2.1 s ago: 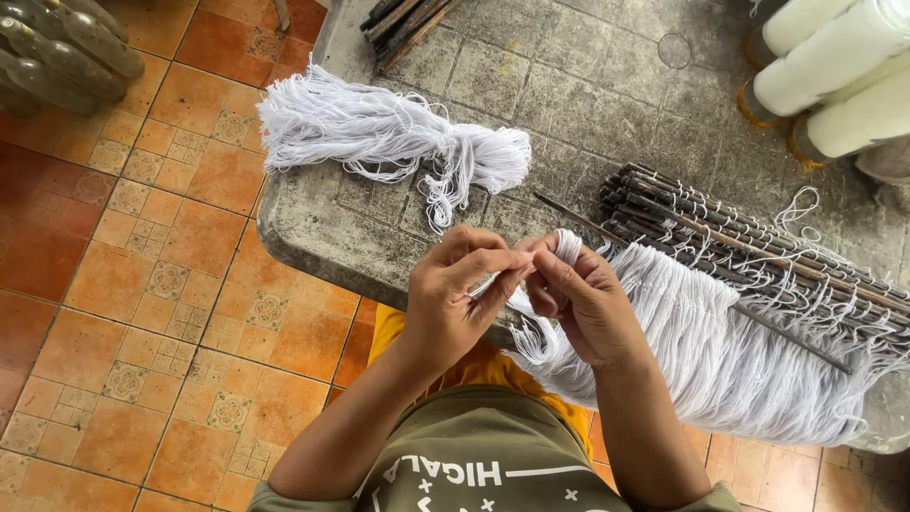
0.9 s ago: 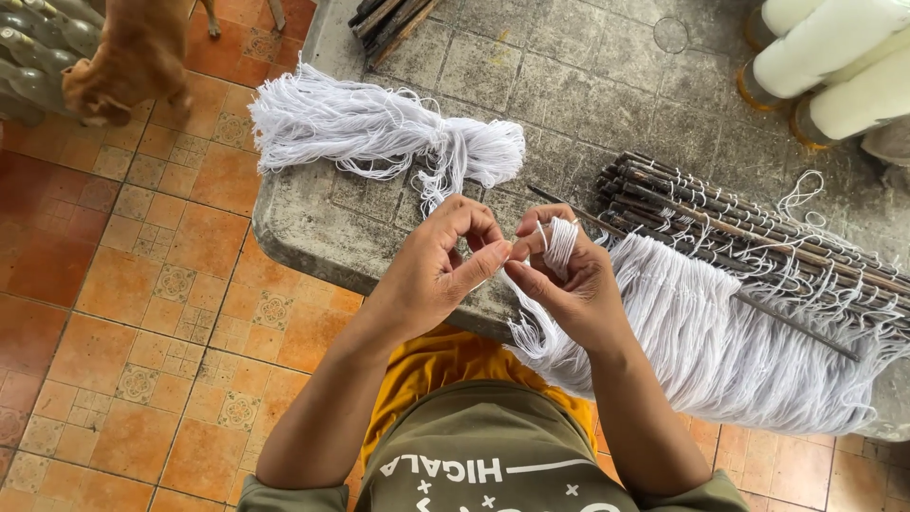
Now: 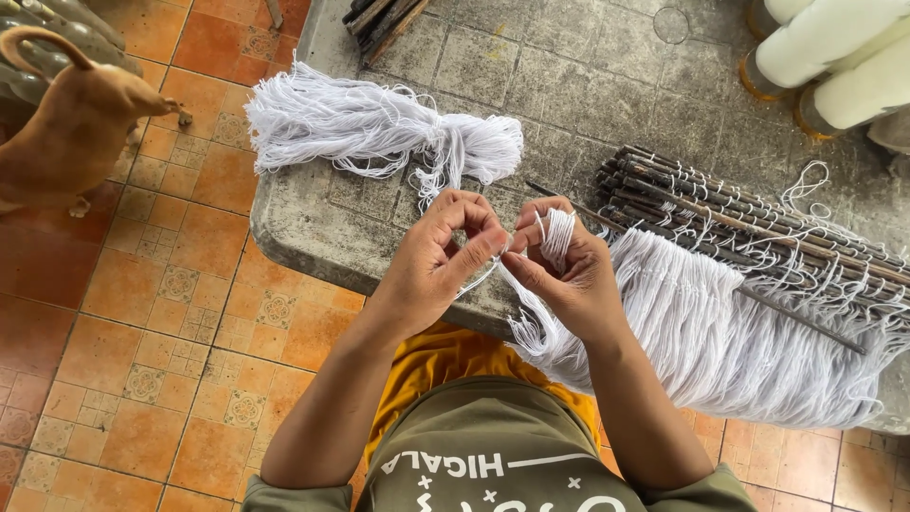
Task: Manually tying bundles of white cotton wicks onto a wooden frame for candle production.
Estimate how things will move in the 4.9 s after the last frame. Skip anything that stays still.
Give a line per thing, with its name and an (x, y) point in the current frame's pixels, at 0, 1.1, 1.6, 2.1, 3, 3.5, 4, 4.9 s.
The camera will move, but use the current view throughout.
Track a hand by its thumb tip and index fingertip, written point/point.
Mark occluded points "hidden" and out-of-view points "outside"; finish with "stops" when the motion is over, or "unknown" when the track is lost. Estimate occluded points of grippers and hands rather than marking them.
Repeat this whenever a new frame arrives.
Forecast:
small bunch of white wicks: (545, 256) (535, 258) (544, 259) (545, 255) (597, 282) (572, 261) (565, 258) (578, 389)
left hand: (497, 227)/(497, 240) (525, 241)/(524, 226) (549, 249)/(540, 243) (534, 250)/(528, 247) (426, 240)/(424, 243) (457, 188)/(474, 166) (455, 184)/(465, 170) (462, 195)/(488, 166)
right hand: (500, 261)/(510, 254) (555, 240)/(541, 252) (603, 214)/(574, 235) (606, 220)/(547, 189) (684, 240)/(653, 253) (502, 182)/(511, 174) (490, 182)/(497, 188) (604, 341)/(613, 331)

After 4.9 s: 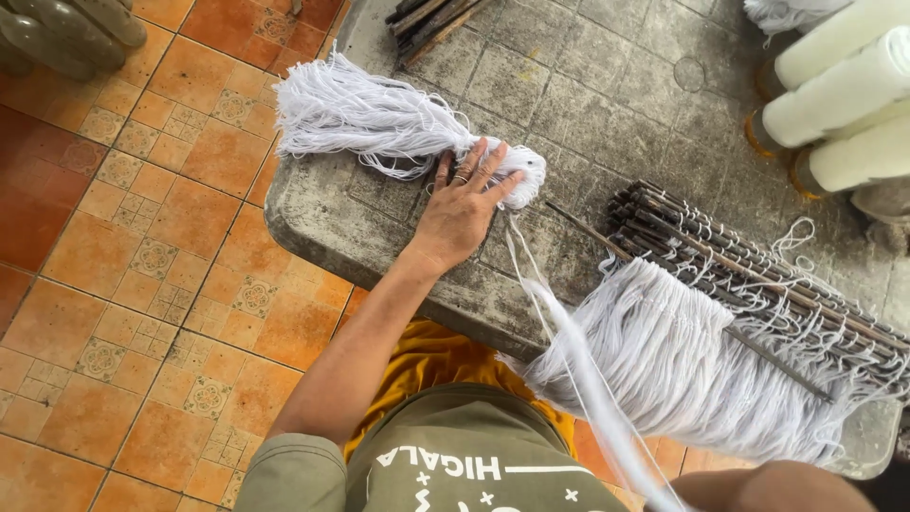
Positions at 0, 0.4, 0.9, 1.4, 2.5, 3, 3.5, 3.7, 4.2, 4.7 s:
small bunch of white wicks: (597, 398) (699, 265) (684, 317) (546, 284) (552, 281) (557, 271) (560, 271) (554, 273) (565, 261) (641, 284)
single white wick strand: (529, 273) (591, 268) (558, 262) (519, 258) (494, 275) (525, 252) (520, 257) (520, 269) (528, 256) (511, 217)
left hand: (490, 199)/(520, 174) (551, 265)/(575, 250) (405, 241)/(401, 234) (419, 263)/(406, 261) (467, 257)/(449, 248) (518, 264)/(510, 272) (518, 264)/(510, 258) (520, 263)/(516, 263) (523, 282)/(534, 263) (359, 213)/(376, 224)
right hand: (626, 355)/(637, 346) (637, 249)/(650, 246) (708, 241)/(718, 249) (443, 263)/(447, 253) (517, 266)/(517, 260) (515, 262)/(510, 252) (507, 267)/(511, 269) (502, 274)/(507, 276) (515, 264)/(520, 258) (659, 214)/(670, 225)

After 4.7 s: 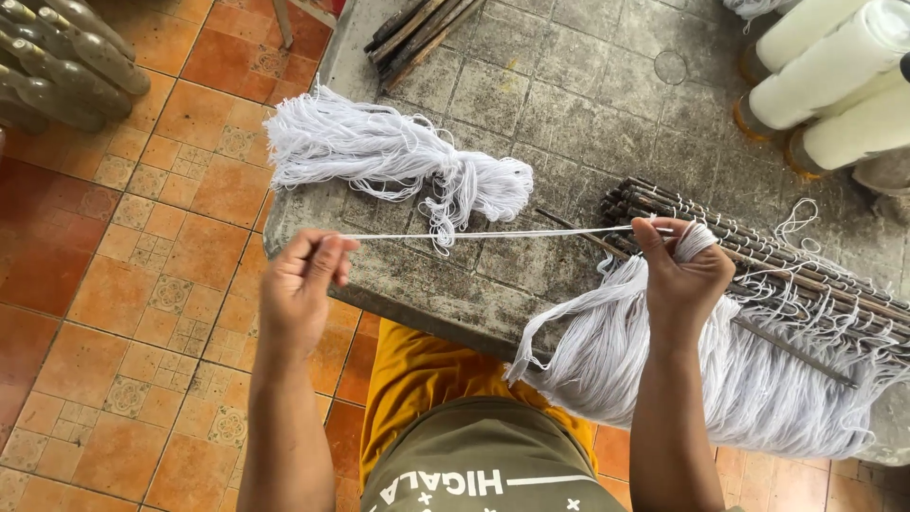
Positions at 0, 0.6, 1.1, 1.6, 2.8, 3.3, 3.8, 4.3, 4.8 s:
small bunch of white wicks: (626, 289) (605, 294) (601, 299) (606, 287) (620, 286) (625, 288) (568, 278) (539, 286) (579, 298)
single white wick strand: (486, 235) (463, 238) (454, 252) (454, 250) (483, 250) (487, 251) (498, 249) (488, 304) (472, 302)
left hand: (336, 245)/(355, 254) (310, 223)/(309, 223) (300, 230)/(299, 220) (268, 232)/(270, 234) (310, 247)/(302, 245) (311, 249)/(300, 243) (465, 279)/(466, 276) (490, 325)/(492, 309) (534, 313)/(539, 300)
right hand: (636, 218)/(648, 227) (608, 242)/(621, 249) (603, 271)/(615, 276) (639, 248)/(639, 260) (655, 253)/(662, 253) (658, 254)/(682, 252) (507, 310)/(532, 282) (465, 305)/(474, 294) (527, 310)/(534, 305)

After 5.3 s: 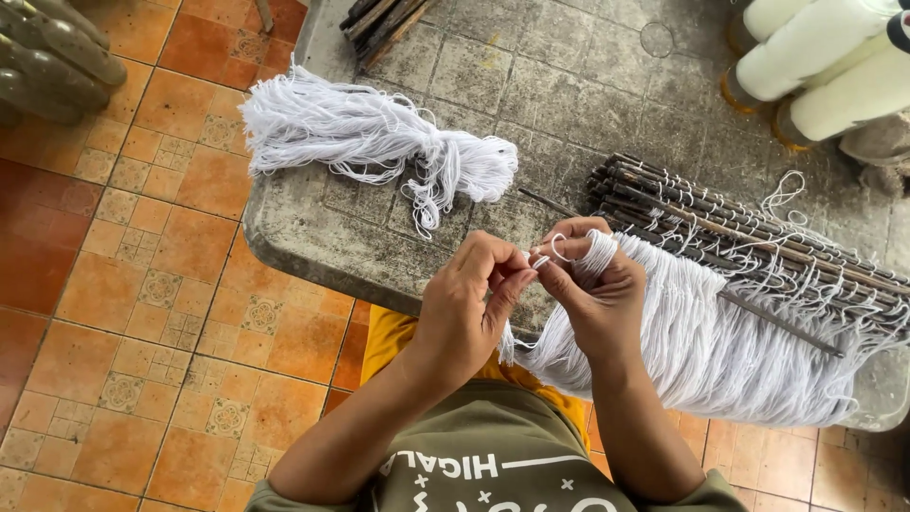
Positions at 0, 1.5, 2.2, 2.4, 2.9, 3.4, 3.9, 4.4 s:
small bunch of white wicks: (586, 262) (542, 269) (529, 279) (533, 277) (541, 270) (546, 269) (549, 269) (528, 273)
single white wick strand: (540, 260) (515, 263) (507, 266) (511, 262) (525, 258) (530, 251) (534, 249) (525, 260)
left hand: (526, 267)/(517, 268) (521, 268)/(518, 258) (497, 254)/(497, 260) (488, 248)/(490, 257) (515, 255)/(507, 256) (515, 244)/(514, 248) (518, 244)/(519, 248) (508, 257)/(514, 265)
right hand: (529, 263)/(536, 256) (529, 250)/(520, 265) (527, 254)/(519, 273) (533, 258)/(519, 275) (508, 271)/(515, 262) (516, 262)/(523, 259) (521, 258)/(535, 257) (550, 254)/(539, 251)

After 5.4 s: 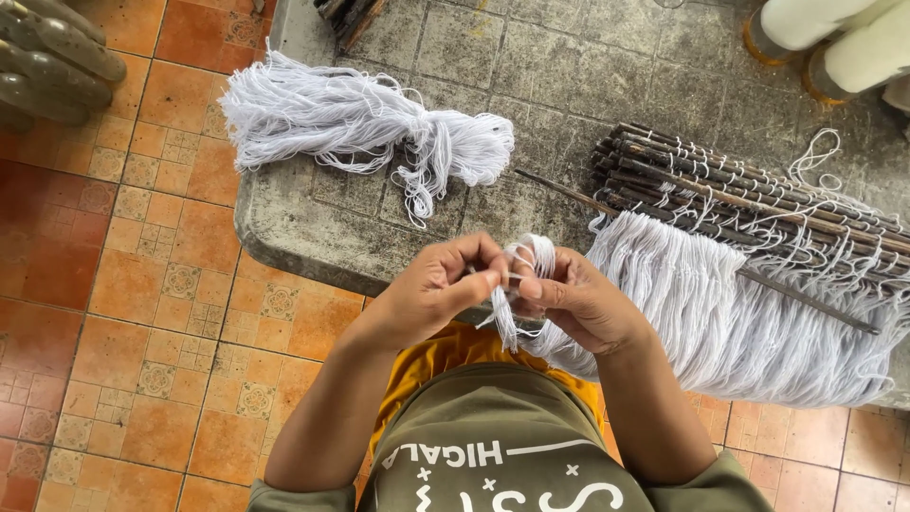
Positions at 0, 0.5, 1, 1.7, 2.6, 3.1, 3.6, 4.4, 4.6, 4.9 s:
small bunch of white wicks: (518, 276) (534, 260) (539, 258) (511, 241) (519, 219) (526, 220) (528, 220) (509, 248) (526, 278) (604, 285)
thin dark rod hung with wicks: (697, 250) (697, 250) (697, 250) (697, 250) (718, 251) (723, 253) (715, 251) (703, 249) (703, 248) (713, 253)
left hand: (495, 280)/(503, 284) (552, 283)/(524, 256) (528, 261)/(509, 237) (536, 247)/(531, 224) (503, 180)/(501, 180) (513, 186)/(509, 183) (521, 189)/(512, 182) (581, 203)/(598, 211) (615, 253)/(618, 247) (583, 350)/(565, 348)
right hand: (518, 287)/(523, 292) (590, 219)/(523, 184) (605, 207)/(544, 177) (603, 226)/(598, 231) (626, 233)/(643, 220) (633, 231)/(648, 223) (634, 235)/(651, 226) (634, 235)/(647, 225) (635, 234)/(645, 222) (649, 237)/(635, 206)

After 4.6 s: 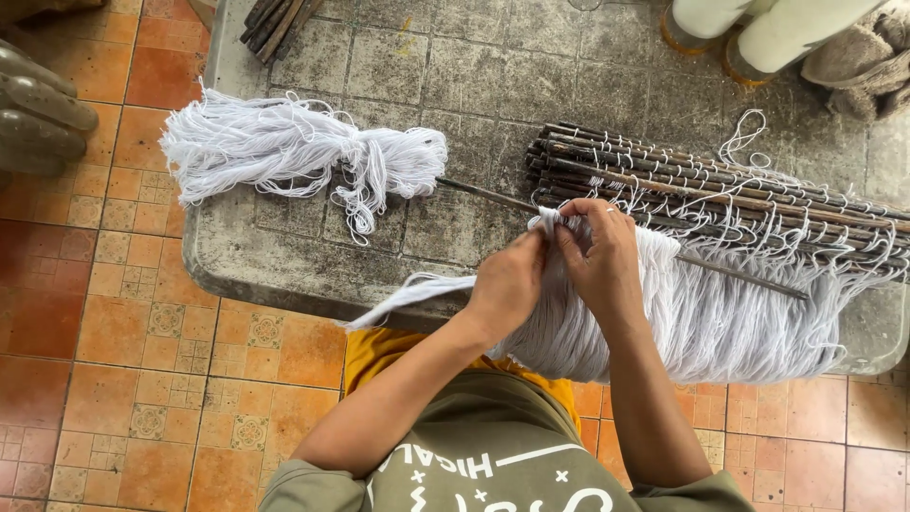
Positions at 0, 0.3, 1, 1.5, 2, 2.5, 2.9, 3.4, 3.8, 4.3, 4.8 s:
small bunch of white wicks: (462, 283) (536, 283) hidden hidden hidden hidden hidden hidden hidden hidden hidden
large knotted bundle of white wicks: (304, 148) (304, 148) (304, 148) (297, 147) (285, 158) stops
single white wick strand: hidden hidden hidden hidden hidden (350, 383) (428, 241) (438, 254) (412, 256) (405, 243) (413, 266)
left hand: (542, 251)/(549, 245) (520, 349)/(508, 348) (353, 200)/(349, 196) (366, 203)/(358, 205) (370, 219)/(374, 210) (350, 209)/(361, 177) (390, 250)/(420, 230) (377, 283)/(389, 270) (386, 261)/(406, 265) (408, 257)/(411, 259) (404, 273)/(403, 271)
right hand: (559, 231)/(564, 218) (572, 232)/(552, 203) (387, 202)/(379, 191) (403, 200)/(393, 189) (388, 225)/(385, 225) (428, 496)/outside (463, 197)/(459, 179) (406, 294)/(397, 268) (406, 249)/(411, 259) (407, 254)/(396, 240) (411, 244)/(409, 241)

